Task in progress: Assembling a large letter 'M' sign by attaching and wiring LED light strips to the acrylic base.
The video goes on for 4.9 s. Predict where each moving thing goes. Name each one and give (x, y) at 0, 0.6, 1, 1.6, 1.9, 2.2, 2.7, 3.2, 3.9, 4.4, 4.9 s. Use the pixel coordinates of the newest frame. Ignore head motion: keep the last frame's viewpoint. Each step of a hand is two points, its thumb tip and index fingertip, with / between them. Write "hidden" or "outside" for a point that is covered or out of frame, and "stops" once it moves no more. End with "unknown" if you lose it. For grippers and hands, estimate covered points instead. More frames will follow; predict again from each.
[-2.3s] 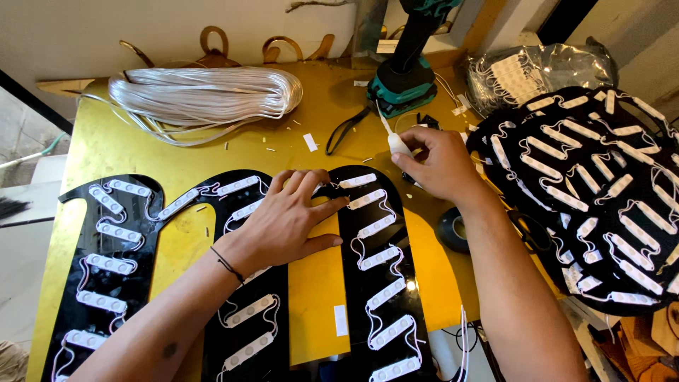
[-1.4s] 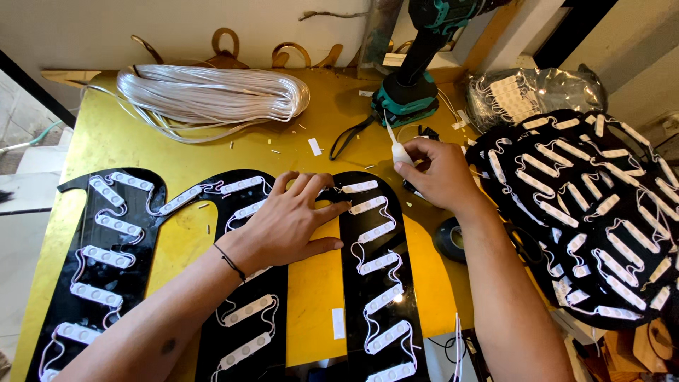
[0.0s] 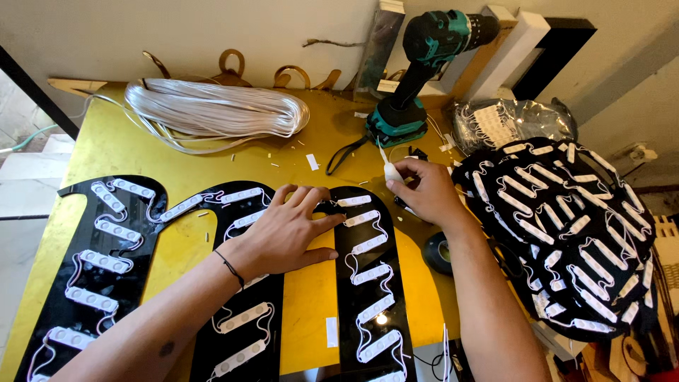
left hand: (338, 254)/(340, 219) (339, 254)/(340, 219) (338, 254)/(340, 219) (338, 255)/(341, 219) (337, 255)/(341, 219) (339, 253)/(342, 219) (338, 254)/(342, 220) (342, 259)/(343, 221) (344, 260)/(344, 220) (343, 244)/(345, 218) (348, 211)/(339, 215)

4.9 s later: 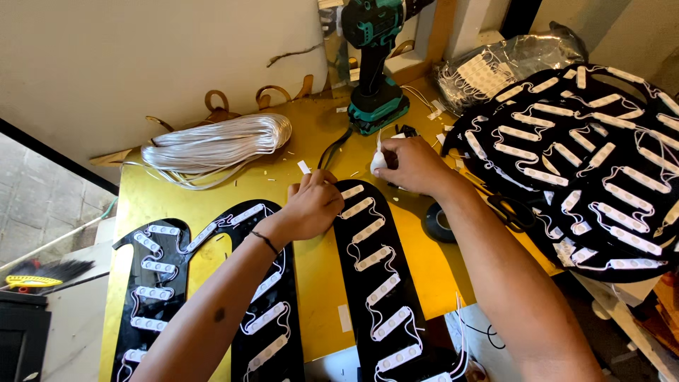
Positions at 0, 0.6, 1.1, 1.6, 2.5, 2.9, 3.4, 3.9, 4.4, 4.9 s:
small white glue bottle: (379, 161) (376, 161) (361, 171) (336, 198) (333, 196) (351, 162) (366, 137) (362, 158) stops
left hand: (342, 202)/(338, 208) (301, 193)/(297, 192) (313, 210)/(316, 200) (312, 211)/(317, 203) (317, 213)/(316, 209) (316, 215)/(314, 207) (312, 226)/(315, 208) stops
right hand: (379, 173)/(382, 160) (376, 174)/(375, 158) (364, 183)/(358, 169) (335, 206)/(324, 199) (330, 205)/(326, 195) (348, 176)/(345, 166) (366, 134)/(370, 141) (356, 156)/(372, 162) stops

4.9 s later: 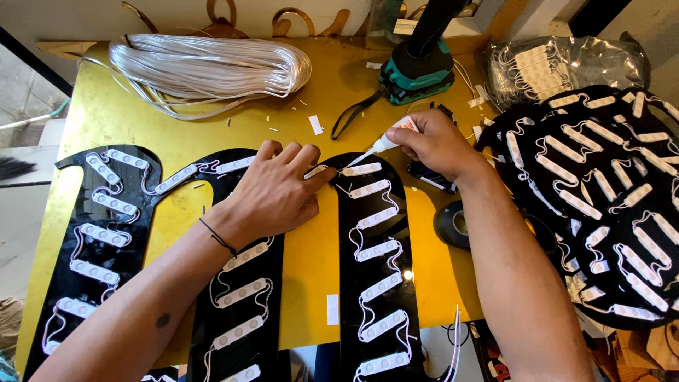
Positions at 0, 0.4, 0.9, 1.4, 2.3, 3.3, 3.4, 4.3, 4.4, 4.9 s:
small white glue bottle: (393, 137) (392, 137) (392, 138) (408, 114) (393, 130) stops
right hand: (390, 135)/(404, 144) (389, 134)/(401, 144) (391, 135)/(401, 145) (410, 117)/(407, 115) (390, 145)/(390, 127) stops

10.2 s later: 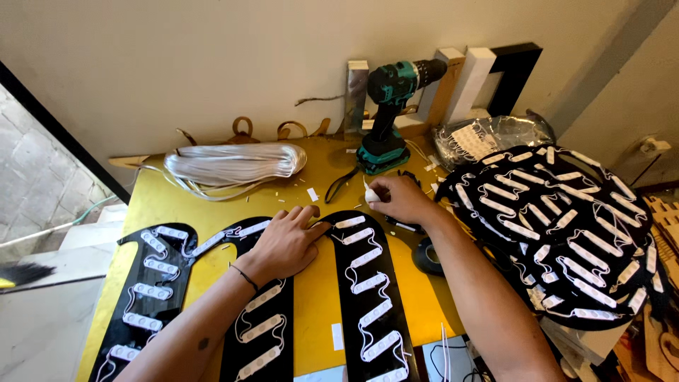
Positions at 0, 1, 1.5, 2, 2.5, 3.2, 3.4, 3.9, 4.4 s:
right hand: (371, 206)/(368, 193) (372, 207)/(369, 194) (372, 208)/(369, 195) (371, 207)/(369, 195) (372, 207)/(369, 194) (372, 212)/(365, 206) (379, 209)/(373, 207) (378, 209)/(376, 212) (374, 212)/(374, 213)

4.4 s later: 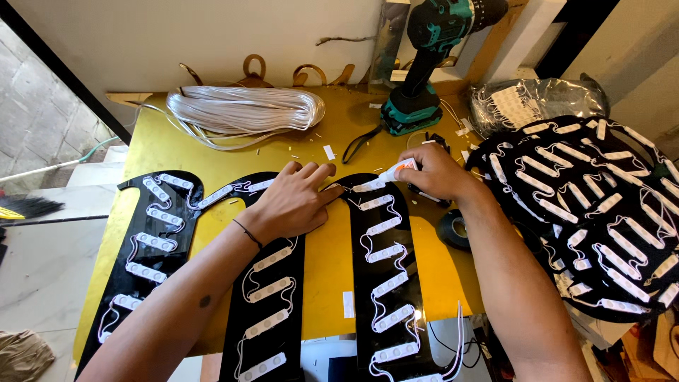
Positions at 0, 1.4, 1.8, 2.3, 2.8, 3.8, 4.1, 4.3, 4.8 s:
right hand: (398, 176)/(397, 177) (399, 178)/(395, 179) (407, 171)/(399, 172) (393, 176)/(386, 166) stops

